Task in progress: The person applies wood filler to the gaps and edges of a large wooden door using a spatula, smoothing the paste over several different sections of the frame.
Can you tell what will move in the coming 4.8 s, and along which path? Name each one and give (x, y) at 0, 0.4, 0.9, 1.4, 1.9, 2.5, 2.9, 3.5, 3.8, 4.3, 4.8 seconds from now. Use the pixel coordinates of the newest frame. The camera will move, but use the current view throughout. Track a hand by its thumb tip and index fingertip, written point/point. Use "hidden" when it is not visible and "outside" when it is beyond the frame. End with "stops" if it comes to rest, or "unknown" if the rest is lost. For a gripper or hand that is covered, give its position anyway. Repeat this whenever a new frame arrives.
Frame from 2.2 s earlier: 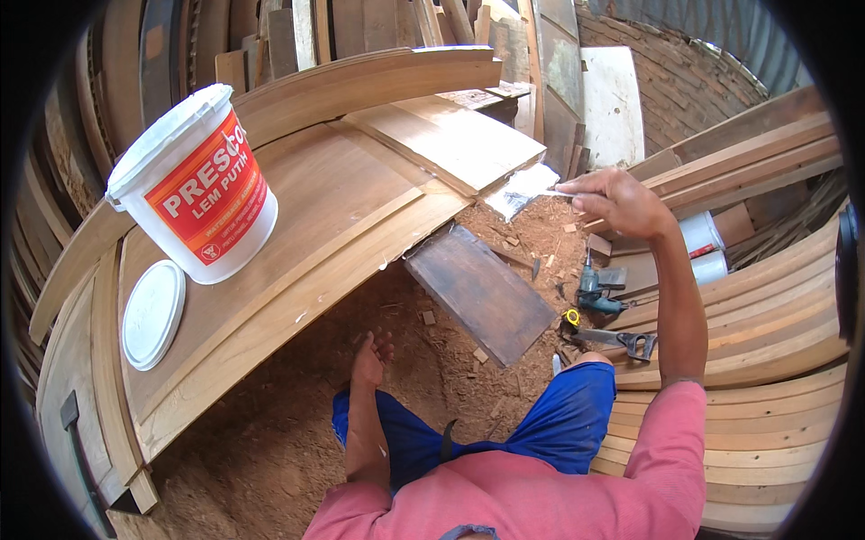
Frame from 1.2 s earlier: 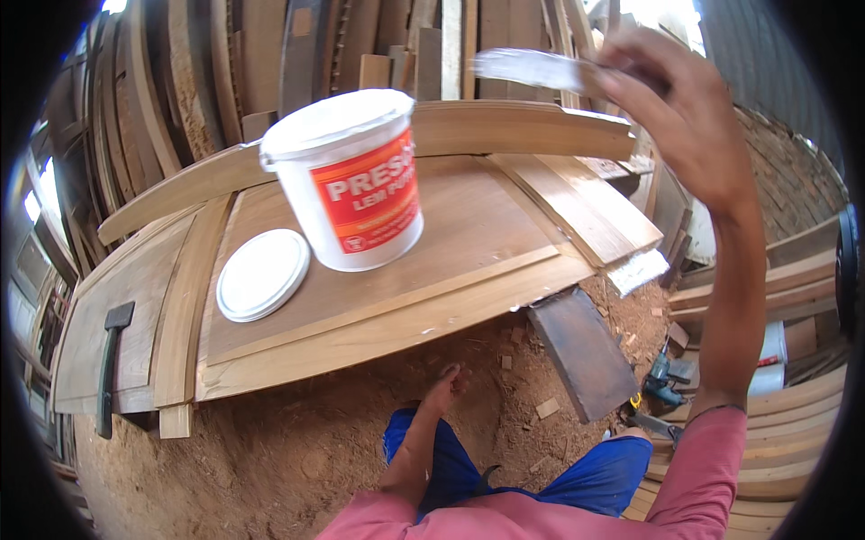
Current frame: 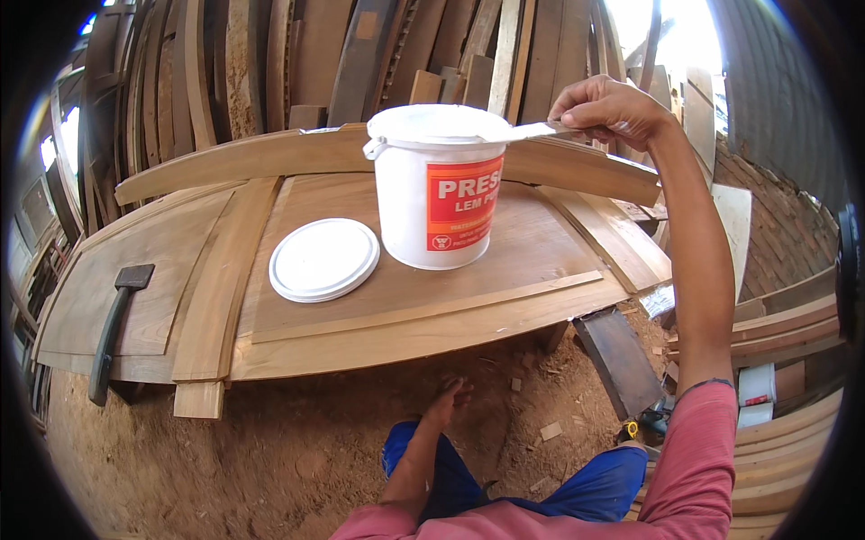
flat glue-covered spatula: (546, 128) (630, 154) (682, 308) (672, 292) (650, 291) (664, 305) (683, 295) (678, 292) (676, 284) (677, 282) (681, 296)
left hand: (459, 381)/(462, 378) (458, 380)/(464, 382) (474, 386)/(477, 385) (480, 388)/(482, 390) (479, 388)/(480, 390) (480, 388)/(483, 390) (478, 389)/(480, 391) stops
right hand: (565, 122)/(556, 122) (658, 161)/(642, 157) (691, 318)/(686, 308) (685, 294)/(681, 292) (672, 290)/(668, 290) (678, 310)/(672, 302) (695, 298)/(690, 296) (694, 292)/(689, 298) (690, 286)/(687, 291) (694, 288)/(688, 292) (691, 295)/(684, 297)

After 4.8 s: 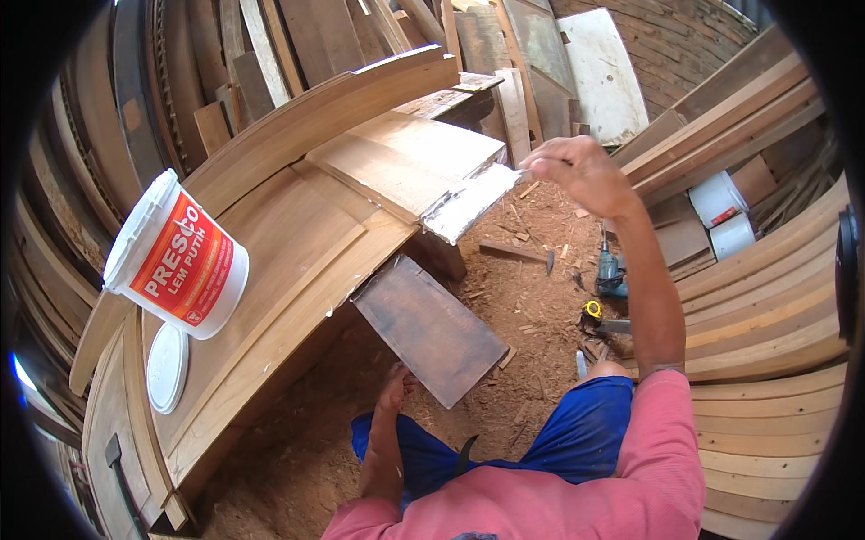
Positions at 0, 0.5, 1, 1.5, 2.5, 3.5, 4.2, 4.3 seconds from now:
flat glue-covered spatula: (522, 171) (518, 152) (512, 129) (546, 154) (263, 348) (187, 473) (189, 453) (194, 462)
left hand: (403, 365)/(409, 362) (400, 384)/(403, 379) (386, 429)/(382, 419) (379, 395)/(368, 383) (379, 397)/(361, 376) (319, 436)/(300, 416) stops
right hand: (531, 164)/(530, 169) (537, 148)/(538, 158) (536, 129)/(532, 136) (563, 156)/(553, 167) (292, 359)/(262, 327) (197, 467)/(180, 467) (205, 460)/(179, 445) (204, 465)/(177, 445)

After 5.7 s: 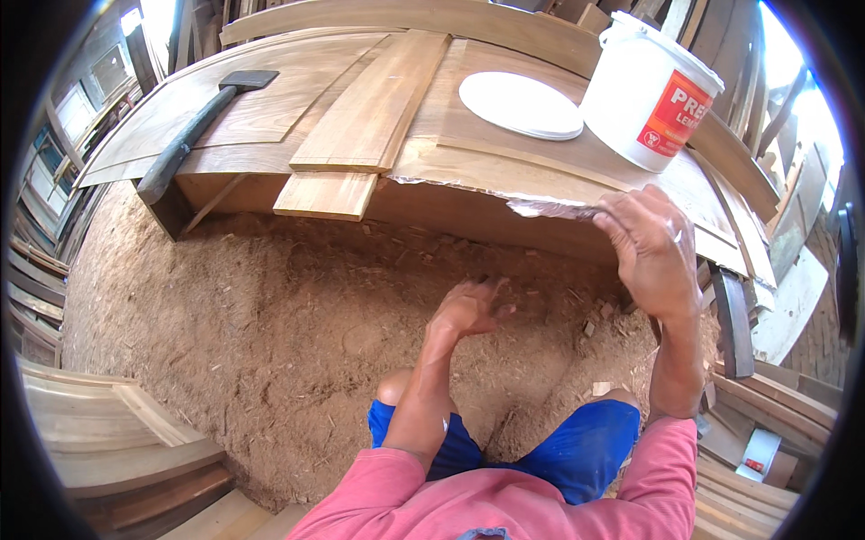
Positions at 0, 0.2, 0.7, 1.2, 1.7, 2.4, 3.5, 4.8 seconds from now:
flat glue-covered spatula: (570, 211) (597, 218) (596, 268) (597, 247) (594, 256) (594, 257) (658, 269) (673, 270)
left hand: (509, 309)/(503, 278) (511, 311)/(506, 277) (521, 315)/(513, 284) (521, 317)/(516, 285) (520, 319)/(514, 288) (520, 320)/(512, 290) (527, 318)/(521, 287) (538, 321)/(532, 293)
right hand: (608, 214)/(611, 202) (631, 225)/(631, 211) (605, 287)/(608, 268) (581, 270)/(602, 259) (582, 280)/(585, 262) (587, 279)/(605, 267) (642, 277)/(657, 276) (658, 279)/(672, 278)

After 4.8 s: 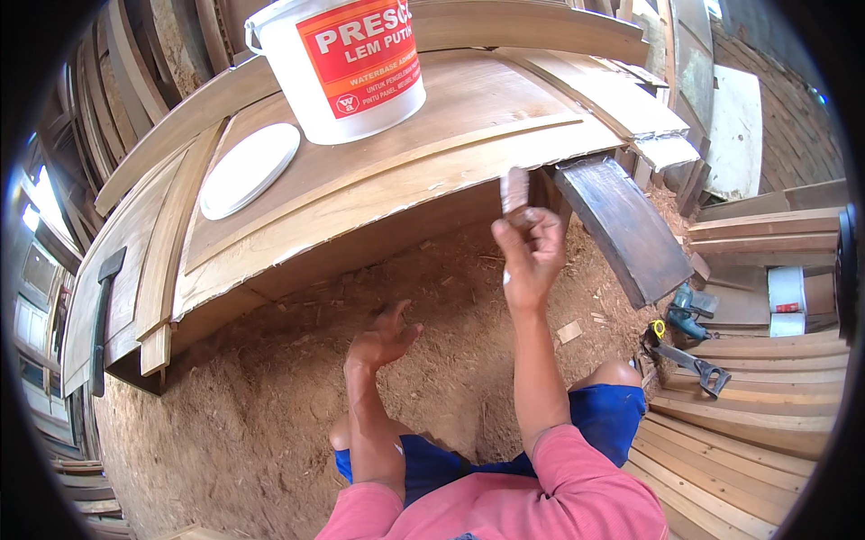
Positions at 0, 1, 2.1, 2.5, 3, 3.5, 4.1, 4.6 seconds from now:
flat glue-covered spatula: (516, 202) (702, 336) (630, 130) (639, 106) (643, 124) (694, 164) (693, 174) (713, 163)
left hand: (422, 328)/(409, 301) (451, 314)/(437, 291) (467, 312)/(454, 286) (469, 307)/(457, 286) (468, 308)/(456, 287) (467, 312)/(454, 288) (470, 310)/(459, 287) (461, 320)/(450, 300)
right hand: (499, 226)/(522, 211) (707, 350)/(717, 326) (641, 92)/(641, 94) (668, 86)/(675, 81) (670, 108)/(676, 102) (708, 171)/(705, 159) (711, 183)/(707, 180) (731, 184)/(727, 176)

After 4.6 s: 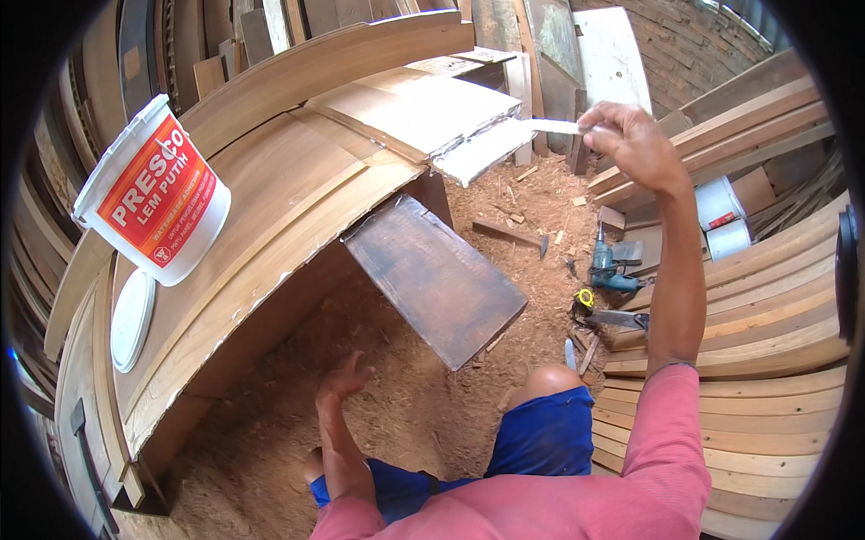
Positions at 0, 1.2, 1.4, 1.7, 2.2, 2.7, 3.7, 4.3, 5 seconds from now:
flat glue-covered spatula: (562, 127) hidden hidden (505, 183) (486, 163) (404, 140) (47, 150) (138, 444) (57, 353)
left hand: (372, 370)/(359, 352) (290, 459)/(290, 459) (296, 449)/(293, 449) (288, 450)/(286, 449) (294, 454)/(291, 451) (314, 425)/(316, 397) (271, 404)/(267, 376) (288, 414)/(282, 395) (324, 419)/(324, 402)
right hand: (590, 142)/(585, 133) (556, 194)/(556, 177) (527, 189)/(532, 173) (522, 192)/(523, 182) (511, 173)/(503, 160) (542, 251)/(537, 233) (46, 174)/(72, 111) (124, 442)/(127, 432) (43, 374)/(48, 350)

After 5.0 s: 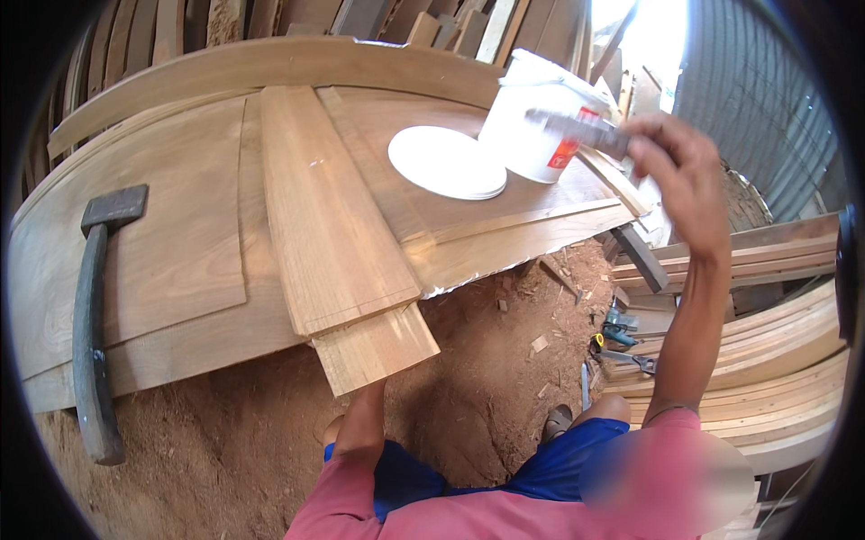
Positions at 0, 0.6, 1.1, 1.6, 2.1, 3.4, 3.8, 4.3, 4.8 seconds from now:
flat glue-covered spatula: (595, 134) (564, 69) (585, 74) (627, 113) (551, 173) (375, 351) (448, 324) (414, 368) (445, 307)
left hand: (413, 362)/(410, 348) (362, 368)/(348, 344) (375, 363)/(361, 348) (351, 367)/(332, 341) (357, 365)/(334, 340) (333, 364)/(313, 342) (336, 369)/(312, 346) (333, 366)/(310, 349) (337, 369)/(316, 352)
right hand: (638, 145)/(621, 135) (566, 71)/(572, 73) (589, 69)/(578, 64) (639, 113)/(628, 110) (589, 183)/(569, 167) (444, 340)/(422, 343) (501, 317)/(490, 312) (472, 342)/(459, 337) (494, 315)/(473, 277)

